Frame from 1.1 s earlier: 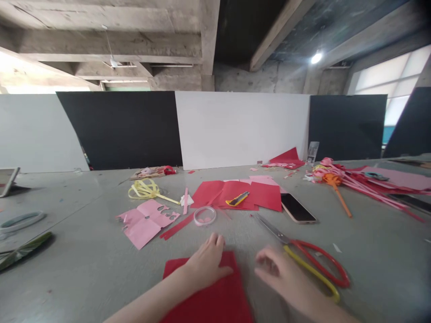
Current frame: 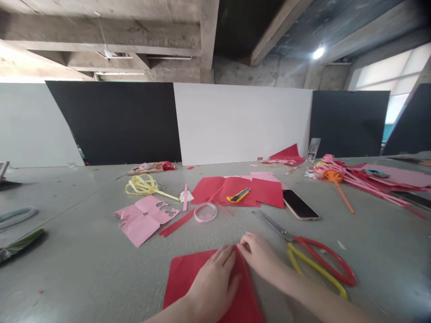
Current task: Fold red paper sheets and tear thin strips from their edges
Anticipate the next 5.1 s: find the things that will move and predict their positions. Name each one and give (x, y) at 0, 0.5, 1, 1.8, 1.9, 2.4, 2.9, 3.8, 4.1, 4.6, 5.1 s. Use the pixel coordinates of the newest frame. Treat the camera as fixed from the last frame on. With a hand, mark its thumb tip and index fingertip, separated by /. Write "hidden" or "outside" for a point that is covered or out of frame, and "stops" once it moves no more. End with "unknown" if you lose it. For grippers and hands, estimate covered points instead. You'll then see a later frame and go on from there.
folded red paper sheet: (209, 288) (210, 287) (211, 289) (211, 289) (211, 289) (211, 289) (212, 289) (212, 288) (212, 288) (218, 280) (223, 274)
left hand: (235, 276)/(240, 252) (237, 274)/(242, 251) (237, 275)/(241, 251) (238, 275)/(241, 251) (237, 275)/(241, 251) (237, 275)/(241, 250) (238, 276)/(241, 251) (240, 278)/(239, 250) (242, 281)/(238, 249) (225, 248)/(227, 237) (225, 239)/(223, 238)
right hand: (243, 244)/(242, 253) (244, 243)/(242, 253) (243, 242)/(243, 254) (246, 246)/(243, 255) (246, 246)/(243, 255) (246, 247)/(245, 258) (245, 248)/(245, 258) (245, 248)/(246, 261) (244, 252)/(245, 261) (242, 237)/(244, 243) (246, 230)/(248, 240)

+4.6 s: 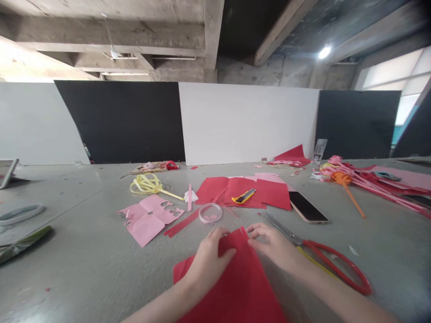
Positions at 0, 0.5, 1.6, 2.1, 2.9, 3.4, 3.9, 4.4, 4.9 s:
folded red paper sheet: (226, 283) (232, 278) (225, 288) (222, 288) (223, 289) (227, 283) (230, 298) (233, 301) (231, 298)
left hand: (232, 250)/(233, 238) (234, 241)/(231, 240) (241, 257)/(240, 247) (239, 251)/(238, 244) (241, 253)/(235, 245) (231, 230)/(228, 227) (234, 251)/(241, 266) (230, 256)/(243, 272) (229, 241)/(237, 247)
right hand: (249, 239)/(251, 245) (256, 232)/(258, 242) (245, 249)/(247, 258) (245, 244)/(243, 254) (243, 248)/(241, 253) (246, 237)/(238, 252) (249, 257)/(249, 274) (254, 262)/(252, 279) (252, 259)/(251, 273)

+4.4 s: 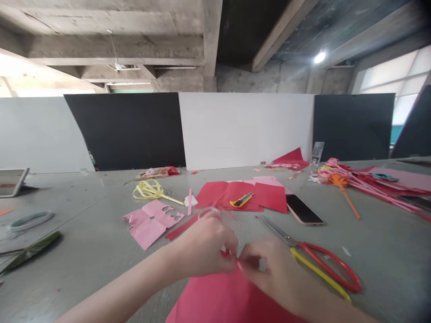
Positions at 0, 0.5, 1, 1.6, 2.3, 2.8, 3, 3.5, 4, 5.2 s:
folded red paper sheet: (226, 294) (223, 292) (230, 291) (219, 286) (213, 288) (211, 281) (208, 284) (213, 284) (214, 288) (221, 289)
left hand: (223, 255)/(235, 269) (223, 241)/(230, 246) (231, 250)/(232, 265) (209, 229)/(201, 241) (229, 244)/(234, 233) (224, 234)/(231, 225) (229, 236)/(232, 229) (227, 238)/(238, 230) (231, 240)/(237, 237) (248, 295)/(245, 261)
right hand: (245, 260)/(243, 276) (244, 258)/(243, 270) (248, 255)/(257, 273) (256, 252)/(267, 251) (239, 262)/(237, 251) (243, 254)/(242, 262) (238, 257)/(237, 260) (242, 253)/(242, 254) (239, 258)/(242, 256) (247, 255)/(243, 252)

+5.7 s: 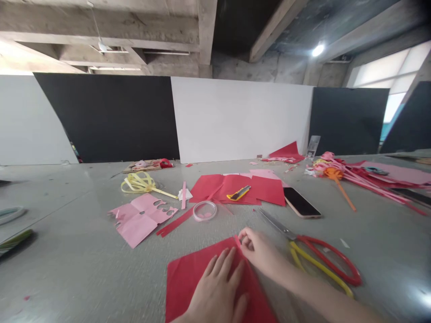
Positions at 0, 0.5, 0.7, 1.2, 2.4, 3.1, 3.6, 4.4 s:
right hand: (246, 245)/(240, 243) (246, 247)/(243, 246) (246, 247)/(242, 246) (245, 247)/(242, 247) (248, 252)/(244, 250) (246, 249)/(242, 245) (247, 252)/(243, 247) (249, 254)/(244, 249)

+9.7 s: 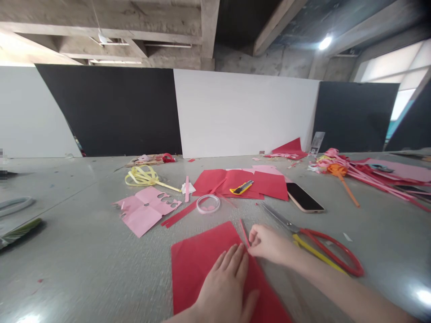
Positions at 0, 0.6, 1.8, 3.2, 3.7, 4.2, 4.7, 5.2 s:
right hand: (257, 252)/(253, 244) (258, 255)/(253, 246) (251, 245)/(247, 240) (256, 251)/(252, 244) (258, 253)/(251, 247) (258, 252)/(251, 247) (259, 254)/(254, 247) (261, 257)/(255, 249)

